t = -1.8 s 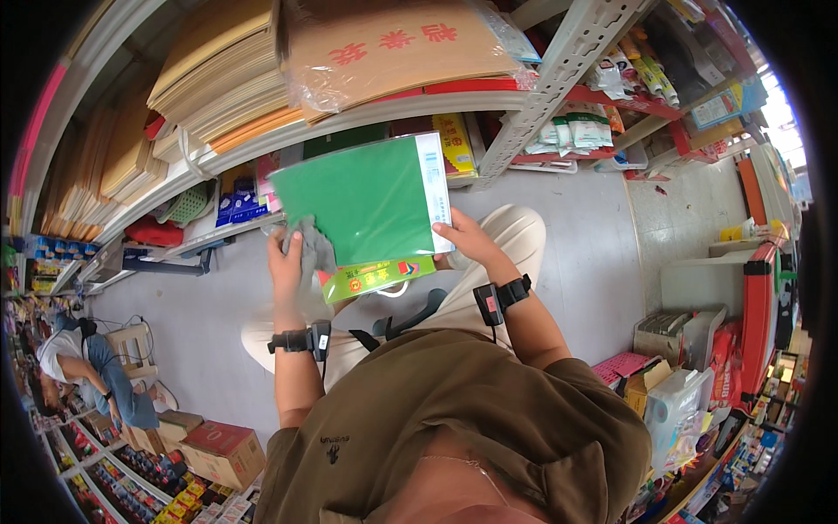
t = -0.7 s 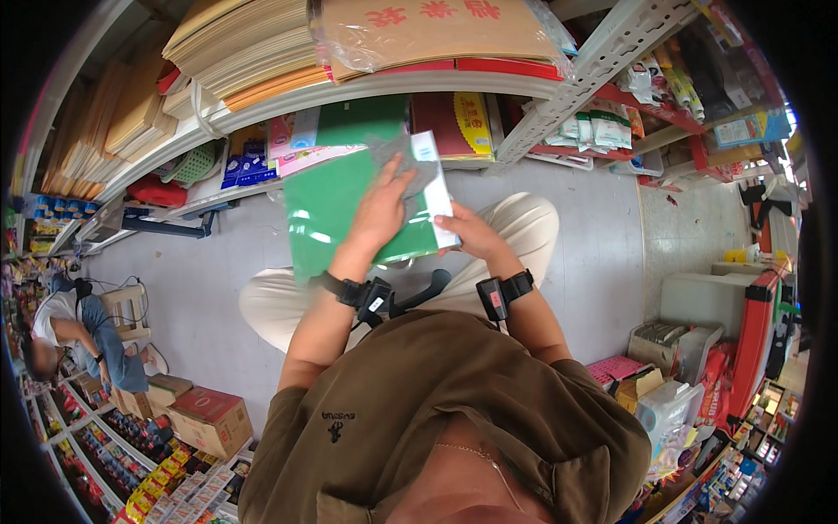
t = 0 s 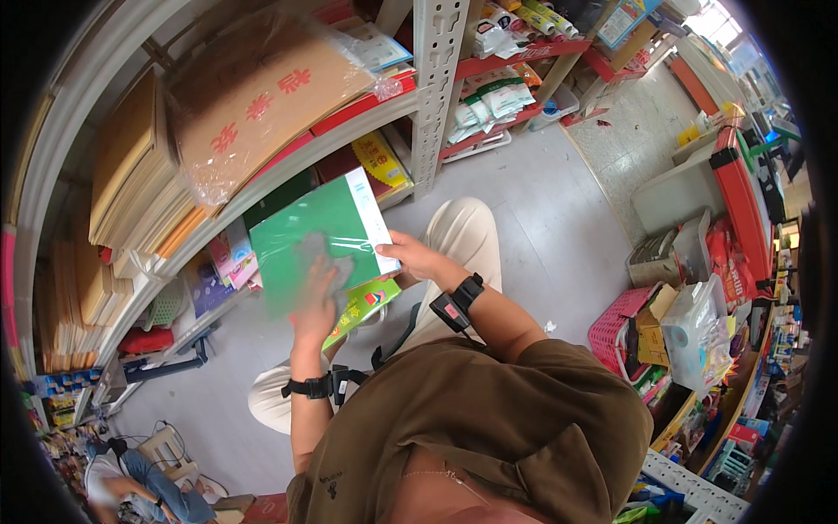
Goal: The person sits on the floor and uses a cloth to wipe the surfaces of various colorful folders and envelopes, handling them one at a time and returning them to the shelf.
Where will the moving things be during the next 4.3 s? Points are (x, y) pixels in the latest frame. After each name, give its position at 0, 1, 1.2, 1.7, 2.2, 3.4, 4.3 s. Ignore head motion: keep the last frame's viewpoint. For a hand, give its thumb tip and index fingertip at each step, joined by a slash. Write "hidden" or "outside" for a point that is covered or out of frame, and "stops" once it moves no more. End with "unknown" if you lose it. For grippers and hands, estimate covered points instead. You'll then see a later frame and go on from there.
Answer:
gray cloth: (321, 262) (261, 321) (265, 333) (279, 316) (318, 257) (261, 326) (276, 327)
green paper pack: (323, 240) (325, 240) (325, 254) (322, 261) (326, 292) (343, 293) (340, 302)
red paper pack with yellow header: (363, 159) (363, 159) (363, 159) (363, 159) (363, 159) (363, 159) (377, 188)
left hand: (326, 297)/(334, 269) (266, 327)/(245, 301) (275, 310)/(244, 290) (269, 310)/(264, 304) (331, 283)/(324, 258) (274, 338)/(262, 319) (279, 337)/(271, 314)
right hand: (378, 248)/(368, 242) (387, 242)/(376, 233) (393, 245)/(381, 241) (392, 239)/(385, 231) (379, 271)/(370, 265) (380, 268)/(388, 267) (391, 220)/(386, 201)

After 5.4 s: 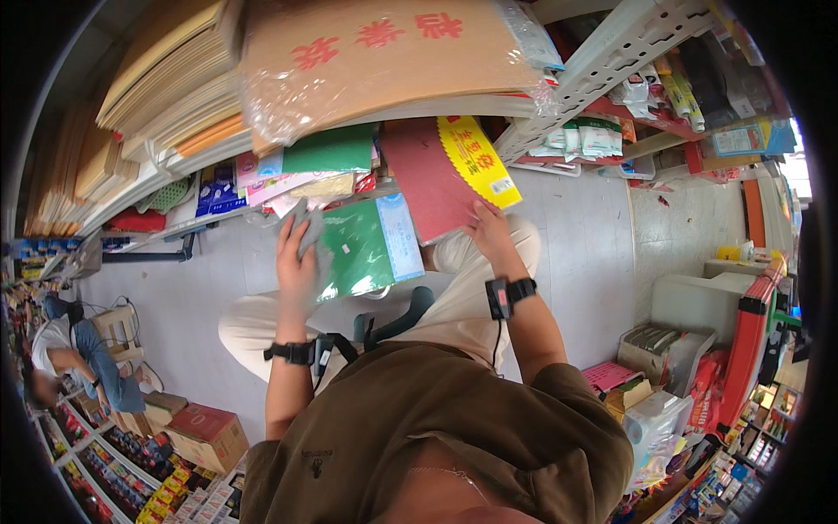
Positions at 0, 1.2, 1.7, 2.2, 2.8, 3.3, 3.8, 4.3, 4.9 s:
gray cloth: (304, 232) (397, 213) (391, 243) (313, 209) (365, 218) (283, 226) (314, 241) (287, 238) (350, 213)
red paper pack with yellow header: (448, 174) (306, 288) (340, 248) (325, 274) (308, 286) (344, 261) (343, 251) (325, 267) (318, 265)
left hand: (310, 250)/(306, 223) (401, 259)/(420, 233) (380, 286)/(402, 261) (332, 249)/(334, 221) (367, 260)/(381, 232) (293, 255)/(298, 226) (320, 274)/(328, 245) (298, 259)/(295, 248) (357, 253)/(366, 226)
right hand: (476, 202)/(473, 197) (419, 256)/(408, 247) (442, 233)/(430, 222) (421, 249)/(410, 239) (400, 254)/(390, 247) (432, 240)/(421, 231) (431, 226)/(419, 213) (416, 242)/(416, 223) (409, 250)/(400, 240)

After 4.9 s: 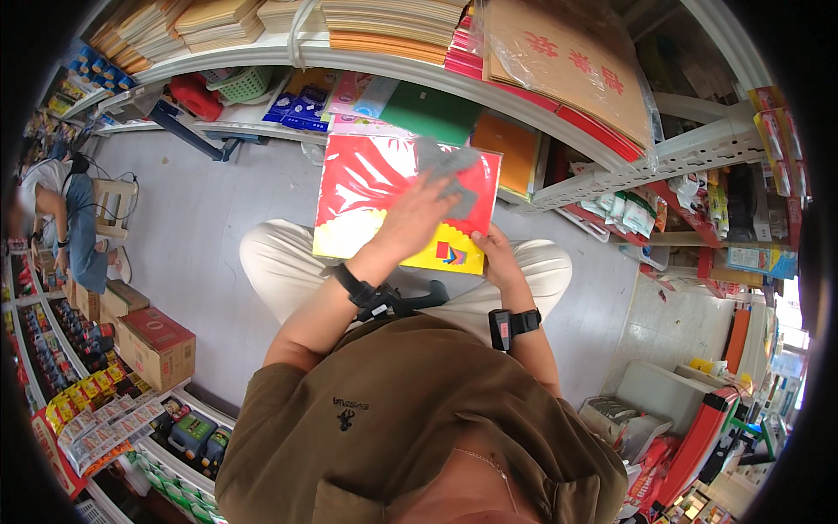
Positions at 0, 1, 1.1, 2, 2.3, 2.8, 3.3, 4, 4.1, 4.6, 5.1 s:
gray cloth: (446, 176) (351, 193) (350, 195) (378, 209) (375, 207) (365, 212) (361, 216) (366, 208) (366, 209) (367, 203) (400, 163)
red paper pack with yellow header: (407, 203) (423, 213) (420, 215) (417, 211) (414, 211) (406, 210) stops
orange paper pack: (507, 149) (507, 149) (507, 149) (507, 149) (507, 149) (507, 149) (516, 151) (530, 153) (533, 145) (502, 201) (441, 207)
left hand: (435, 213)/(456, 193) (359, 213)/(362, 192) (357, 215)/(360, 194) (382, 231)/(391, 213) (380, 235)/(388, 217) (369, 238)/(379, 222) (367, 240)/(376, 224) (368, 235)/(377, 221) (368, 234)/(378, 219) (377, 223)/(384, 208) (409, 179)/(411, 152)
right hand: (473, 232)/(466, 222) (474, 236)/(468, 229) (469, 235)/(463, 231) (455, 235)/(448, 231) (457, 240)/(460, 246) (489, 194)/(498, 176) (496, 194)/(501, 183) (530, 185)/(525, 170) (544, 189)/(540, 175) (549, 243)/(546, 228) (497, 232)/(493, 220)

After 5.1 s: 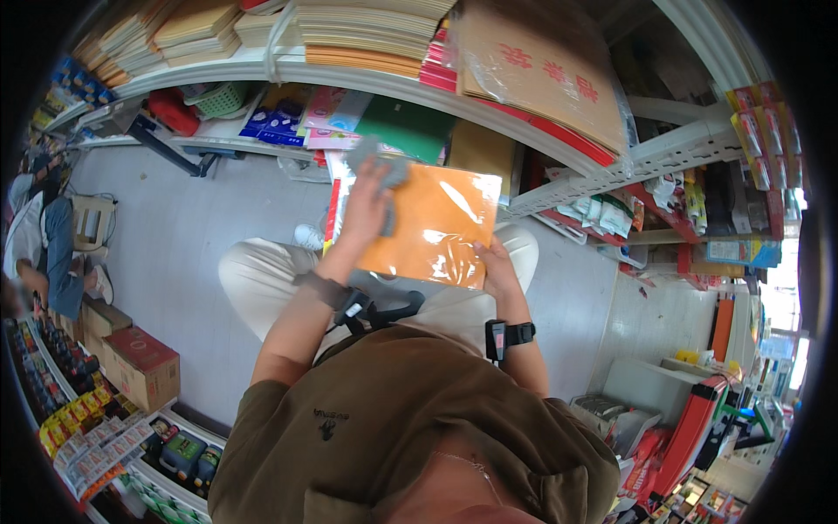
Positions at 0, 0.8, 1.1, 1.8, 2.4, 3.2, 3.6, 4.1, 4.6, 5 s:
gray cloth: (377, 177) (424, 199) (389, 185) (422, 209) (321, 195) (324, 196) (417, 188) (438, 222) (326, 203) (343, 220)
orange paper pack: (419, 221) (409, 197) (419, 193) (408, 210) (403, 215) (403, 219) (386, 225) (409, 191) (395, 232) (395, 230)
left hand: (386, 193)/(388, 166) (412, 239)/(433, 217) (380, 221)/(399, 200) (401, 243)/(428, 230) (339, 209)/(341, 179) (325, 187)/(311, 171) (407, 223)/(426, 199) (414, 251)/(438, 238) (320, 219)/(327, 197) (343, 235)/(353, 216)
right hand: (475, 242)/(470, 230) (472, 227)/(468, 212) (481, 225)/(477, 210) (474, 238)/(468, 222) (480, 240)/(471, 228) (447, 251)/(443, 237) (445, 256)/(438, 240) (455, 233)/(451, 219) (454, 252)/(446, 237) (438, 245)/(432, 236)

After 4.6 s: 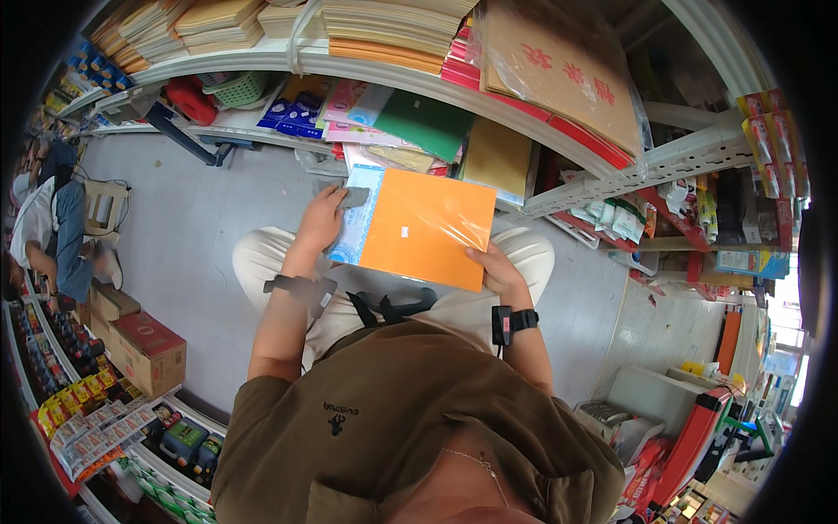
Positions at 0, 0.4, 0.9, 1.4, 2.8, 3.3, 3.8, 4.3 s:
gray cloth: (343, 195) (359, 213) (369, 212) (358, 216) (356, 218) (361, 212) (351, 198) (467, 191)
pale yellow paper pack: (499, 160) (499, 160) (499, 160) (499, 160) (527, 163) (552, 170) (485, 184) (357, 212)
left hand: (337, 210)/(345, 189) (359, 228)/(369, 210) (370, 231)/(382, 219) (365, 241)/(370, 222) (365, 246)/(370, 224) (368, 235)/(374, 219) (346, 198)/(342, 181) (454, 230)/(481, 207)
right hand: (469, 248)/(461, 234) (453, 241)/(447, 232) (442, 235)/(436, 235) (486, 206)/(482, 208) (495, 183)/(491, 182) (523, 244)/(525, 237) (509, 252)/(502, 239) (458, 243)/(455, 223)

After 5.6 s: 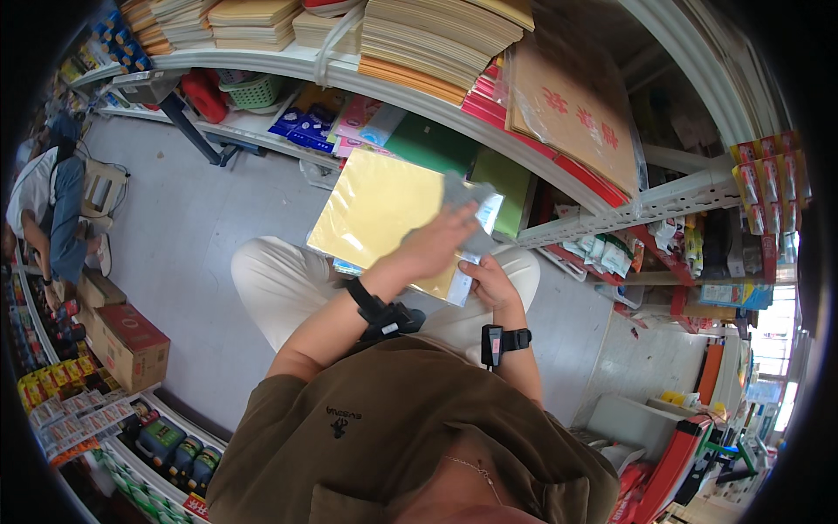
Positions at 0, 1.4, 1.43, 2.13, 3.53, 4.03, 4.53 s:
gray cloth: (466, 212) (310, 210) (309, 209) (340, 233) (434, 225) (380, 229) (378, 238)
pale yellow paper pack: (402, 223) (427, 217) (425, 216) (412, 216) (421, 210) (398, 245) (393, 247)
left hand: (447, 244)/(474, 225) (318, 216)/(325, 189) (319, 214)/(325, 187) (344, 217)/(342, 210) (412, 256)/(437, 242) (377, 249)/(389, 232) (373, 257)/(388, 243)
right hand: (462, 264)/(458, 245) (486, 260)/(481, 240) (488, 260)/(482, 240) (494, 247)/(481, 235) (476, 245)/(471, 234) (447, 256)/(442, 245) (439, 255)/(441, 256)

